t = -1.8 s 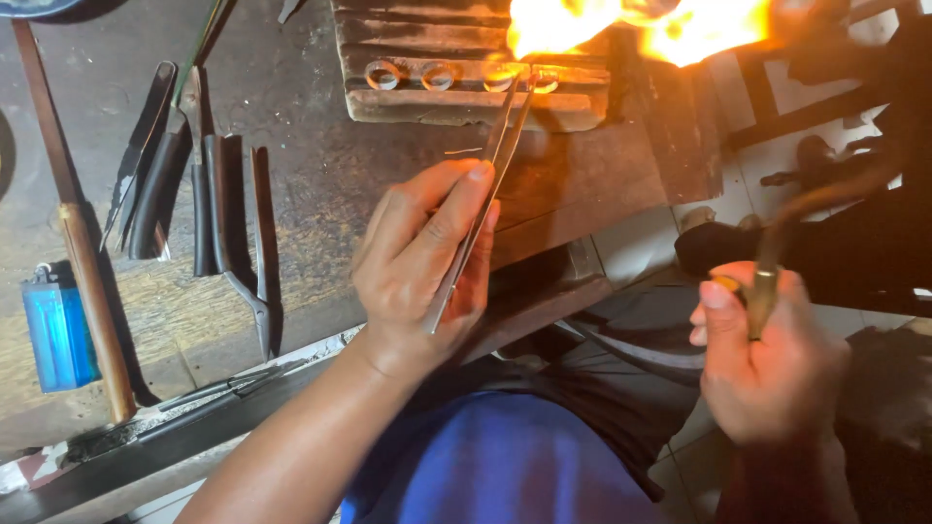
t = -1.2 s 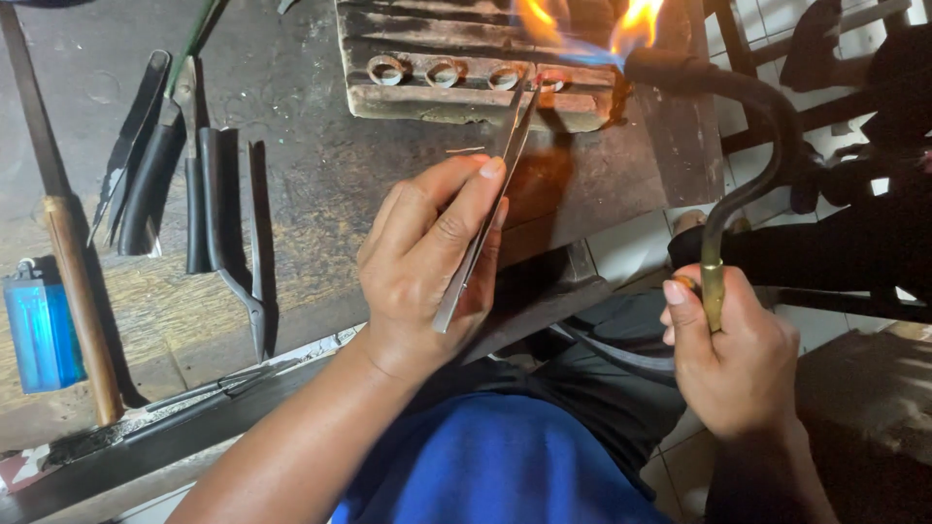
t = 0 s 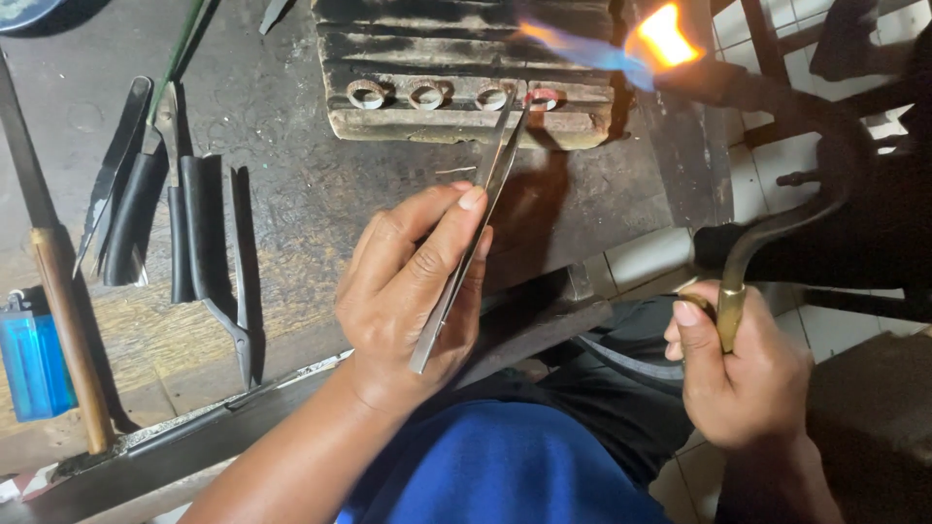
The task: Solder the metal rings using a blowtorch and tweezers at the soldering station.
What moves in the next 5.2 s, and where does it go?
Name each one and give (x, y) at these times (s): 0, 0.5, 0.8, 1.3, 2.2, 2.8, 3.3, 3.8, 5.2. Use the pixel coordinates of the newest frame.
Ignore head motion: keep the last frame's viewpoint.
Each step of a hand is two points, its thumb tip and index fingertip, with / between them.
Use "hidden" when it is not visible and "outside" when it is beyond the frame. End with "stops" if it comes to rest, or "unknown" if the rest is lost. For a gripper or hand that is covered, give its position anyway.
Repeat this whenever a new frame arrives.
long steel tweezers: (470, 233) (477, 236) (476, 236) (471, 238) (449, 225) (452, 227) (474, 229) (453, 228) (454, 228)
curved blowtorch with brass handle: (830, 199) (830, 199) (815, 198) (784, 192) (752, 179) (718, 178) (737, 181) (776, 213) (822, 222)
left hand: (477, 232)/(480, 202) (484, 231)/(487, 205) (484, 233)/(490, 207) (480, 234)/(486, 208) (463, 224)/(455, 185) (466, 223)/(469, 192) (486, 221)/(492, 199) (468, 223)/(460, 190) (467, 222)/(463, 194)
right hand: (689, 307)/(688, 296) (683, 308)/(681, 304) (684, 308)/(682, 306) (675, 306)/(673, 307) (666, 301)/(667, 302) (653, 302)/(658, 298) (659, 302)/(662, 302) (674, 318)/(675, 309) (677, 315)/(675, 306)

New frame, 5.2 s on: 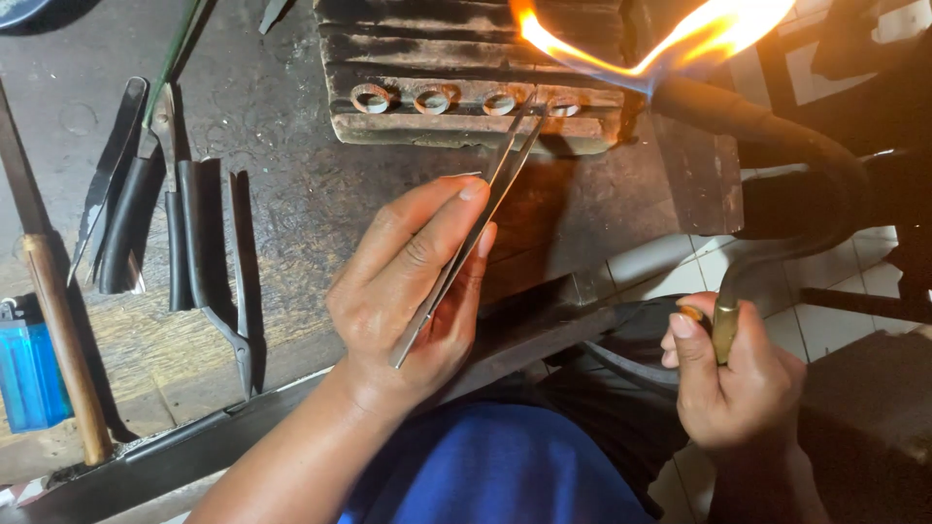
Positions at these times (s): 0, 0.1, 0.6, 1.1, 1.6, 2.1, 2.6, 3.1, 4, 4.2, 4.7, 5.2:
long steel tweezers: (469, 233) (472, 233) (478, 238) (478, 236) (490, 245) (508, 249) (524, 249) (522, 254) (514, 238) (519, 237) (525, 239) (513, 242)
curved blowtorch with brass handle: (837, 227) (838, 228) (826, 230) (798, 230) (803, 221) (792, 219) (710, 193) (701, 183) (814, 233) (806, 239) (814, 237) (836, 250)
left hand: (482, 227)/(479, 198) (483, 227)/(484, 197) (493, 235)/(491, 206) (489, 231)/(488, 206) (494, 247)/(507, 211) (505, 245)/(521, 222) (514, 271)/(534, 227) (513, 268)/(532, 225) (500, 256)/(518, 228) (508, 256)/(528, 234) (514, 264)/(533, 233) (500, 272)/(519, 238)
right hand: (687, 318)/(685, 309) (688, 319)/(685, 311) (689, 318)/(684, 315) (680, 321)/(686, 320) (683, 320)/(684, 319) (679, 319)/(682, 318) (652, 307)/(657, 299) (651, 297)/(655, 296) (700, 333)/(701, 320) (691, 337)/(694, 326) (693, 334)/(694, 321) (705, 339)/(708, 323)

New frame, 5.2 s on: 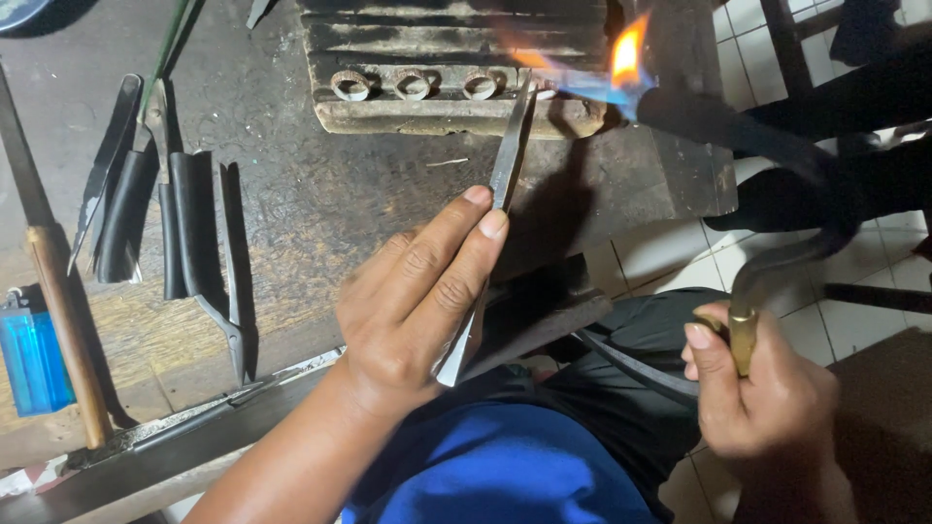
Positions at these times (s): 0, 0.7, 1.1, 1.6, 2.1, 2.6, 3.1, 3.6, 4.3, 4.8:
curved blowtorch with brass handle: (836, 236) (815, 245) (828, 243) (815, 248) (820, 250) (809, 247) (813, 253) stops
left hand: (478, 258)/(497, 225) (485, 259)/(505, 226) (485, 254)/(502, 226) (485, 261)/(505, 228) (489, 258)/(505, 231) (485, 256)/(503, 229) (490, 259)/(507, 233) stops

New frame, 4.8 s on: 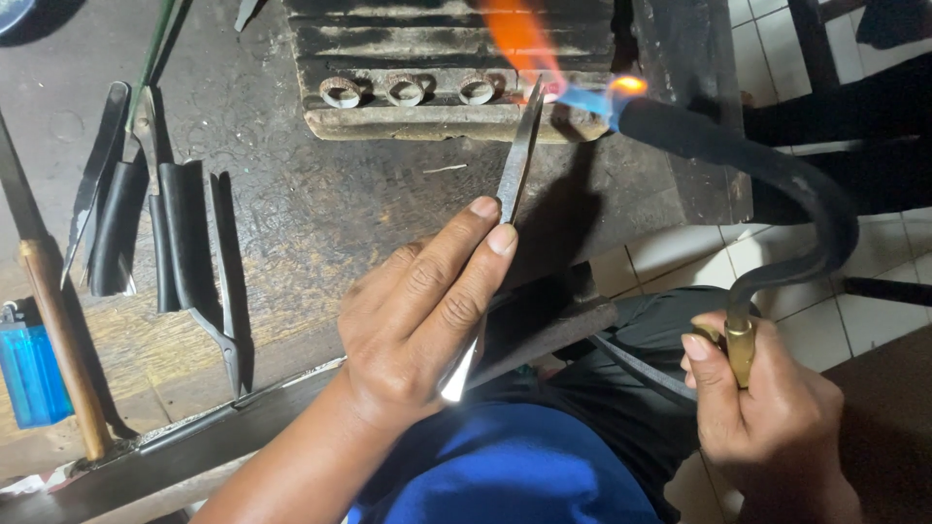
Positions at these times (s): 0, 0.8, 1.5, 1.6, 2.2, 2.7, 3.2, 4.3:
curved blowtorch with brass handle: (834, 253) (838, 253) (842, 249) (836, 251) (845, 249) (839, 252) (848, 257) (886, 268)
right hand: (700, 339)/(706, 321) (702, 342)/(709, 323) (701, 340)/(708, 321) (702, 340)/(706, 321) (703, 339)/(710, 322) (702, 342)/(709, 322) (703, 343)/(710, 323) (728, 331)/(723, 318)

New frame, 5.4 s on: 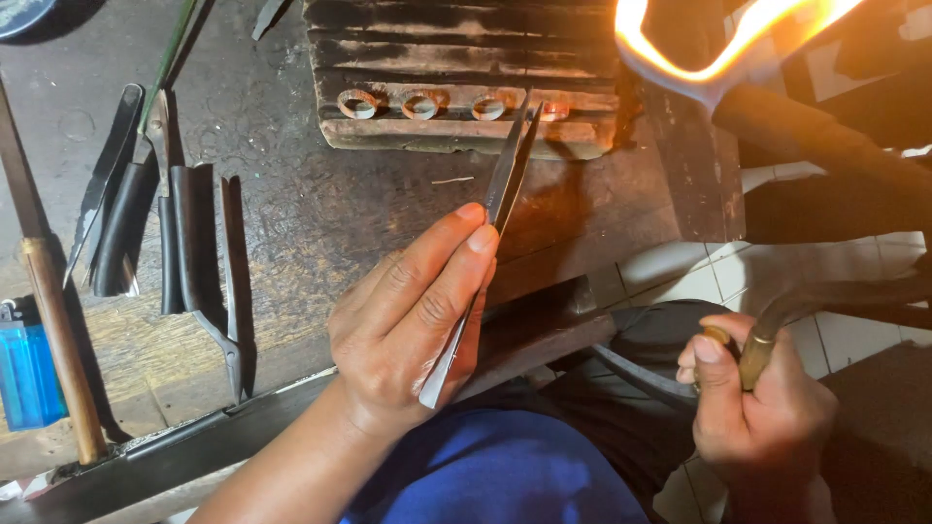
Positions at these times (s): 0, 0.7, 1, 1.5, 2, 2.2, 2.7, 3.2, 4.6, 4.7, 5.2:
long steel tweezers: (484, 247) (487, 249) (489, 247) (459, 249) (434, 247) (427, 248) (396, 295) (424, 402) (435, 399) stops
curved blowtorch with brass handle: (906, 288) (892, 269) (872, 263) (817, 243) (794, 220) (774, 226) (778, 236) (786, 244) (802, 253) (777, 256) (781, 268)
left hand: (485, 262)/(490, 244) (490, 266)/(495, 243) (491, 263)/(492, 246) (464, 256)/(458, 237) (438, 255)/(431, 223) (429, 251)/(423, 224) (404, 295)/(395, 272) (428, 412)/(418, 396) (437, 408)/(429, 393) (433, 407)/(428, 389) (437, 404)/(426, 381)
right hand: (709, 338)/(709, 327) (706, 340)/(703, 327) (703, 341)/(697, 331) (685, 334)/(687, 322) (680, 328)/(685, 324) (674, 338)/(675, 328) (689, 368)/(697, 349) (696, 376)/(701, 358) (695, 377)/(697, 374) (680, 380)/(686, 370) (683, 381)/(696, 373)

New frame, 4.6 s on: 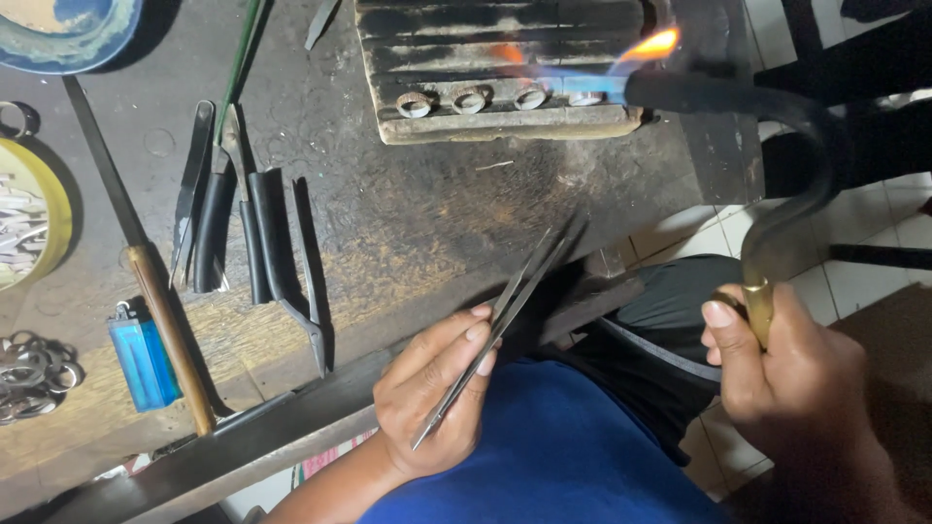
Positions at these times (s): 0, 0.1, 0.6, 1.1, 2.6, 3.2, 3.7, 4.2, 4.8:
curved blowtorch with brass handle: (821, 183) (797, 188) (801, 201) (833, 193) (798, 209) (825, 194) (809, 197) (814, 193) (825, 194)
right hand: (720, 310)/(721, 309) (707, 313)/(711, 305) (709, 315)/(720, 308) (712, 324)/(740, 300) (713, 325)/(727, 313) (722, 320)/(737, 312) (714, 321)/(733, 319) (720, 317)/(738, 311) (727, 315)/(746, 312)

